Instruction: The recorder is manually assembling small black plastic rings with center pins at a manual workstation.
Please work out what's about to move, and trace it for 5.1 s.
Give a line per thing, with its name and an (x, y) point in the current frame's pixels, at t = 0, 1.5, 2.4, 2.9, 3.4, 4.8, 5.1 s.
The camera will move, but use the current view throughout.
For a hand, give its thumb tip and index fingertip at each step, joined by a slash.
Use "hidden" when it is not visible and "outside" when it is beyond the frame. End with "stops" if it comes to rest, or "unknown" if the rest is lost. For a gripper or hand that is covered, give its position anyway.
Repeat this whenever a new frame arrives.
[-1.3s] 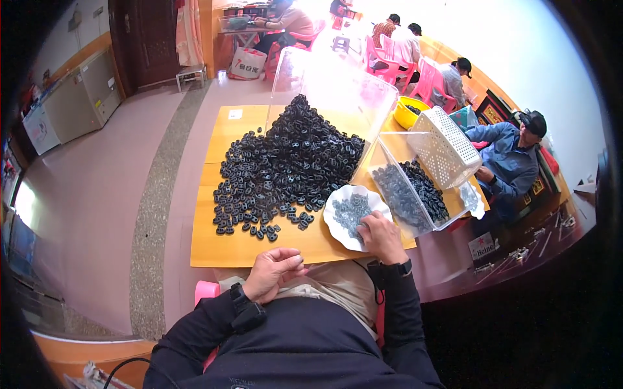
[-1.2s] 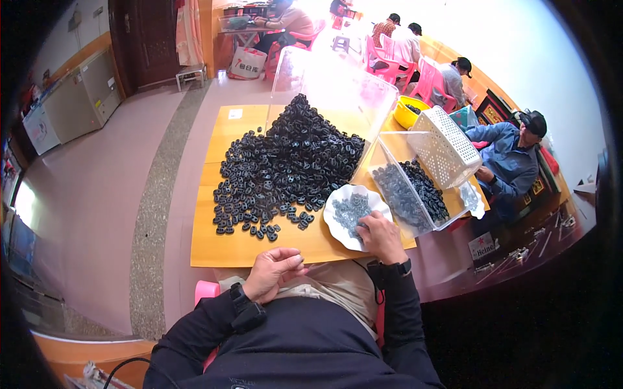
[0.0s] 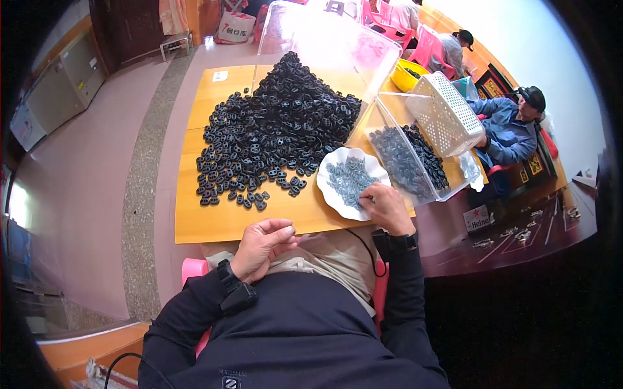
tiny metal spring: (361, 200) hidden hidden hidden (302, 225) (305, 219) (303, 219)
right hand: (364, 200)/(365, 199) (307, 221)/(308, 222) (304, 225)/(305, 221) (303, 224)/(305, 222) (306, 225)/(307, 222) (309, 216)/(307, 217) (307, 217)/(307, 218)

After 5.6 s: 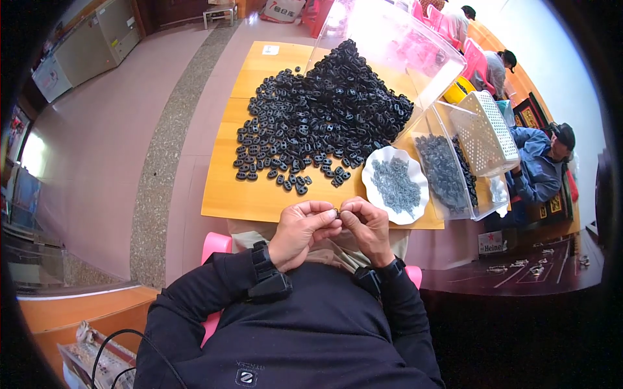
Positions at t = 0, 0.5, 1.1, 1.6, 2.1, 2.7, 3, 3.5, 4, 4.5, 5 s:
small black plastic center pin: (337, 212) (333, 215) (307, 208) (287, 202) (289, 203) (289, 203) (289, 203) (290, 202) (296, 205) (313, 201) (314, 201)
tiny metal spring: (340, 213) (326, 211) (310, 210) (290, 204) (292, 205) (292, 205) (292, 205) (293, 204) (298, 205) hidden hidden
black oval plastic ring: hidden hidden hidden hidden (310, 195) (309, 195) (313, 195) (321, 195) (328, 195) (323, 203) (322, 204)
left hand: (330, 212)/(332, 208) (329, 216)/(331, 212) (303, 209)/(304, 205) (283, 206)/(283, 201) (285, 206)/(284, 201) (286, 206)/(285, 201) (286, 206)/(285, 201) (286, 205)/(286, 200) (290, 206)/(292, 201) (312, 205)/(313, 197) (312, 205)/(314, 198)
right hand: (342, 213)/(343, 213) (339, 217)/(339, 216) (332, 199)/(331, 191) (309, 199)/(307, 190) (313, 202)/(315, 196) (314, 205)/(315, 196) (320, 204)/(319, 199) (326, 201)/(321, 191) (331, 199)/(327, 190) (330, 205)/(325, 198) (332, 203)/(325, 199)

